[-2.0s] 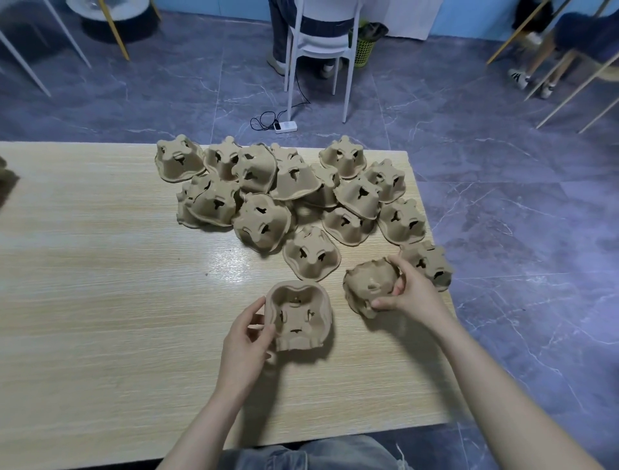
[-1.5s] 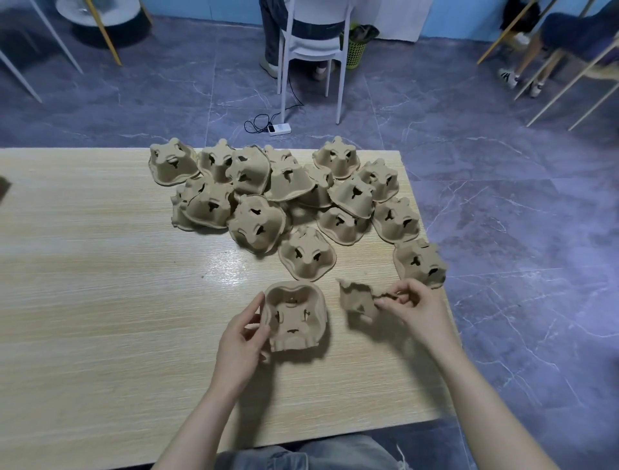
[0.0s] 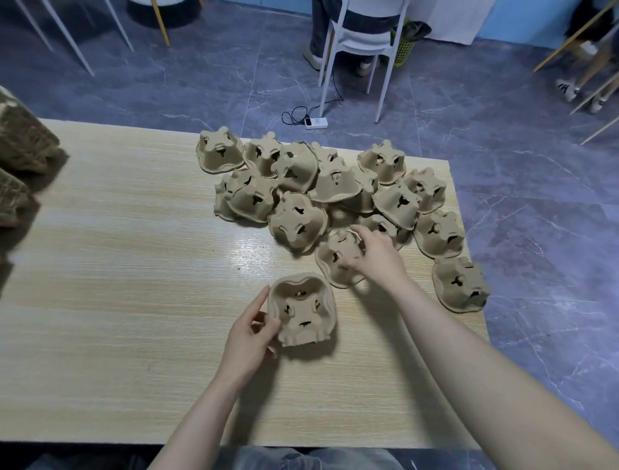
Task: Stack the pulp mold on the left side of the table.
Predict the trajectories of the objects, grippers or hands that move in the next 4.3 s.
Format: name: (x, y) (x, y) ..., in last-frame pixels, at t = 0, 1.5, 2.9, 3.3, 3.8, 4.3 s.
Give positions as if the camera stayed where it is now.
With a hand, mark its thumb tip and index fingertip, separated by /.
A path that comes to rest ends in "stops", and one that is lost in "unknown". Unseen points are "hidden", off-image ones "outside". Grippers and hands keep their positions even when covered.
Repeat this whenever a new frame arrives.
brown pulp mold: (339, 258) (363, 276) (336, 313) stops
brown pulp mold: (460, 284) (460, 284) (460, 284) (460, 284) (447, 284) (411, 319)
left hand: (280, 318)/(271, 283) (298, 321)/(292, 289) (326, 323)/(310, 283) (333, 318)/(323, 281) (321, 319)/(313, 284) (310, 319)/(301, 285)
right hand: (338, 261)/(351, 227) (376, 318)/(383, 303) (353, 357)/(358, 307) (379, 344)/(384, 298) (451, 285)/(467, 266) (410, 321)/(440, 278)

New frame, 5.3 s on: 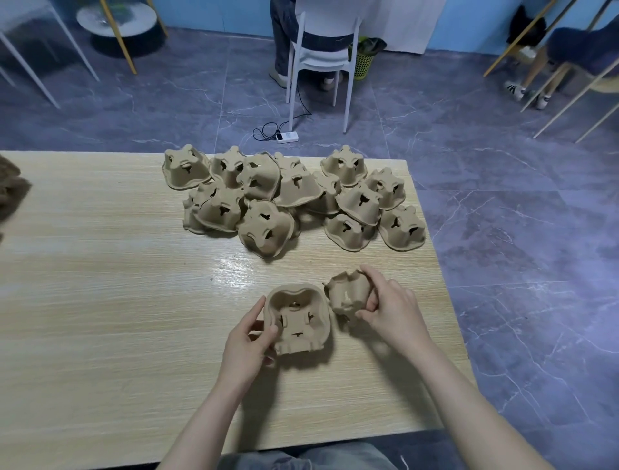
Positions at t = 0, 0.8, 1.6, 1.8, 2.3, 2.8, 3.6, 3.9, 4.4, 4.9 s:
brown pulp mold: (348, 292) (353, 283) (301, 317) (300, 319) (291, 307) (266, 304) (266, 304) (266, 304) (266, 304) hidden
brown pulp mold: (260, 175) (260, 175) (260, 175) (260, 175) (260, 175) (260, 175) (265, 175) (261, 176) (228, 242) (236, 287)
left hand: (278, 326)/(267, 294) (273, 315)/(268, 292) (273, 314)/(266, 292) (275, 318)/(266, 292) (260, 298)/(251, 271) (236, 285)/(227, 260) (203, 286)/(193, 261) (204, 286)/(194, 262) (203, 285)/(194, 262) (183, 279)/(195, 267)
right hand: (353, 307)/(359, 262) (368, 302)/(377, 282) (339, 329)/(328, 314) (324, 330)/(323, 302) (314, 305)/(312, 278) (286, 191)/(285, 167) (279, 167)/(274, 156) (279, 172)/(275, 165) (255, 226)/(244, 217) (261, 268)/(253, 264)

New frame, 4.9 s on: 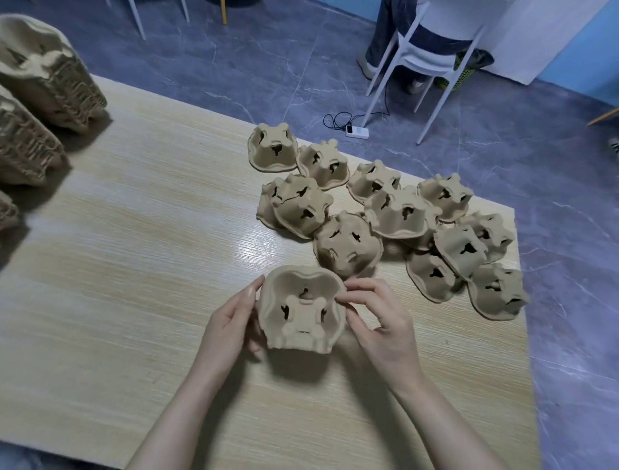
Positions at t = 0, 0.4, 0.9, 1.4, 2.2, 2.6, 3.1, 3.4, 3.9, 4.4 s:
brown pulp mold: (347, 243) (347, 243) (347, 243) (343, 244) (347, 262) (358, 277) (345, 274) (330, 299) (324, 312) (322, 312)
left hand: (255, 289)/(267, 275) (268, 295)/(269, 271) (266, 287)/(268, 269) (265, 300)/(263, 272) (265, 299)/(265, 272) (270, 302)/(269, 273) (291, 306)/(293, 280) (283, 292)/(297, 280) (297, 310)/(292, 279) (292, 315)/(291, 279)
right hand: (346, 305)/(339, 297) (340, 302)/(327, 294) (335, 299)/(333, 286) (339, 241)/(350, 208) (355, 263)/(366, 233) (373, 281)/(374, 266) (380, 309)/(373, 303) (367, 330)/(359, 324) (350, 354)/(345, 339) (393, 250)/(393, 230)

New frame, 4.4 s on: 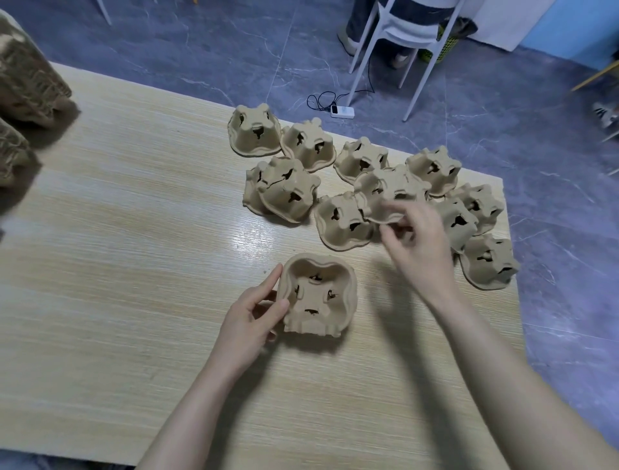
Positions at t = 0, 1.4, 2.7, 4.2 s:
brown pulp mold: (387, 194) (371, 241) (320, 293) (337, 308)
left hand: (287, 300)/(282, 264) (286, 297)/(283, 263) (285, 288)/(291, 262) (283, 288)/(279, 254)
right hand: (384, 227)/(382, 206) (377, 251)/(393, 218) (358, 336)/(350, 318) (345, 240)/(387, 183)

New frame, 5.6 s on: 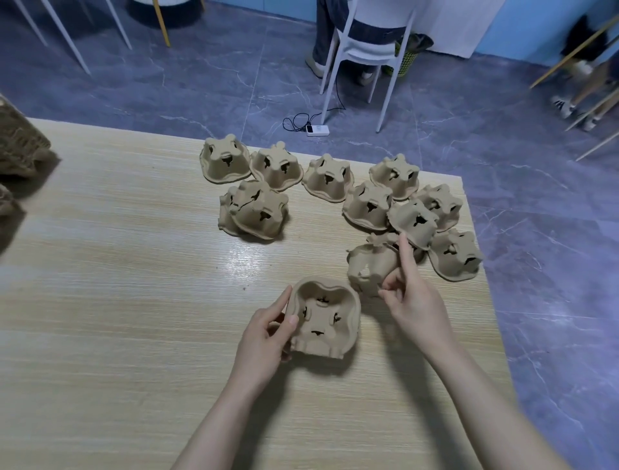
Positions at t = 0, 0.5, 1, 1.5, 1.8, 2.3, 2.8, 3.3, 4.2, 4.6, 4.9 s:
brown pulp mold: (372, 266) (387, 283) (430, 279) (371, 304) (360, 320) (356, 323) (351, 305) stops
brown pulp mold: (414, 222) (414, 222) (414, 222) (414, 222) (414, 222) (414, 222) (414, 222) (411, 222) (431, 229) (392, 269) (387, 282)
left hand: (296, 313)/(291, 284) (316, 325)/(310, 291) (329, 321)/(324, 289) (332, 308)/(334, 288) (327, 309)/(334, 288) (334, 322)/(332, 287) (333, 300)/(327, 266) (331, 299)/(326, 265) (332, 301)/(327, 267) (335, 317)/(326, 280) (333, 316)/(325, 280)
right hand: (377, 292)/(404, 231) (386, 306)/(401, 265) (431, 314)/(442, 307) (396, 357)/(401, 341) (385, 370)/(383, 345) (390, 356)/(388, 337) (400, 290)/(400, 276) (413, 220)/(419, 190) (423, 248)/(471, 192) (394, 298)/(429, 249) (394, 319)/(416, 293)

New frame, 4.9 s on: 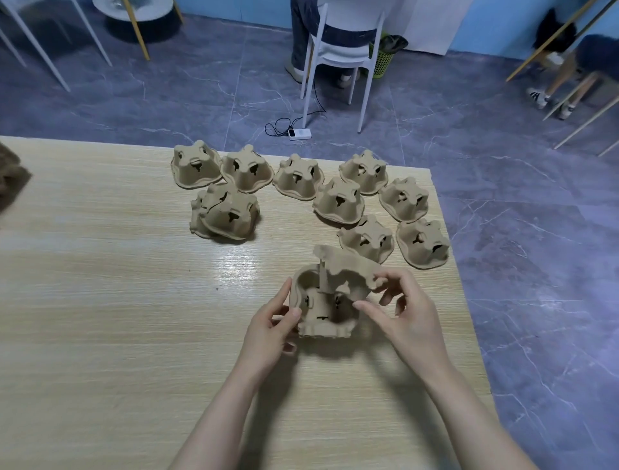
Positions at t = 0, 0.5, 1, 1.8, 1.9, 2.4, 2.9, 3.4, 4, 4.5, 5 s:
brown pulp mold: (348, 271) (328, 296) (325, 303) (322, 305) (322, 305) (322, 305) (322, 305) (322, 305) hidden hidden hidden
brown pulp mold: (367, 239) (367, 239) (367, 239) (361, 239) (363, 236) (380, 255) (388, 258) (360, 274) (324, 302) (306, 298) (260, 273)
left hand: (299, 308)/(291, 274) (292, 297)/(292, 274) (298, 294)/(289, 270) (305, 313)/(291, 274) (306, 314)/(293, 274) (301, 314)/(289, 276) (305, 311)/(289, 267) (295, 293)/(292, 268) (302, 294)/(292, 265) (284, 302)/(274, 265) (237, 280)/(224, 247)
right hand: (354, 306)/(372, 278) (357, 327)/(351, 316) (367, 325)/(352, 320) (366, 245)/(371, 209) (364, 249)/(379, 201) (376, 257)/(393, 224) (398, 273)/(409, 264) (385, 311)/(380, 303) (363, 332)/(353, 313) (329, 318)/(336, 276) (309, 248)/(312, 220)

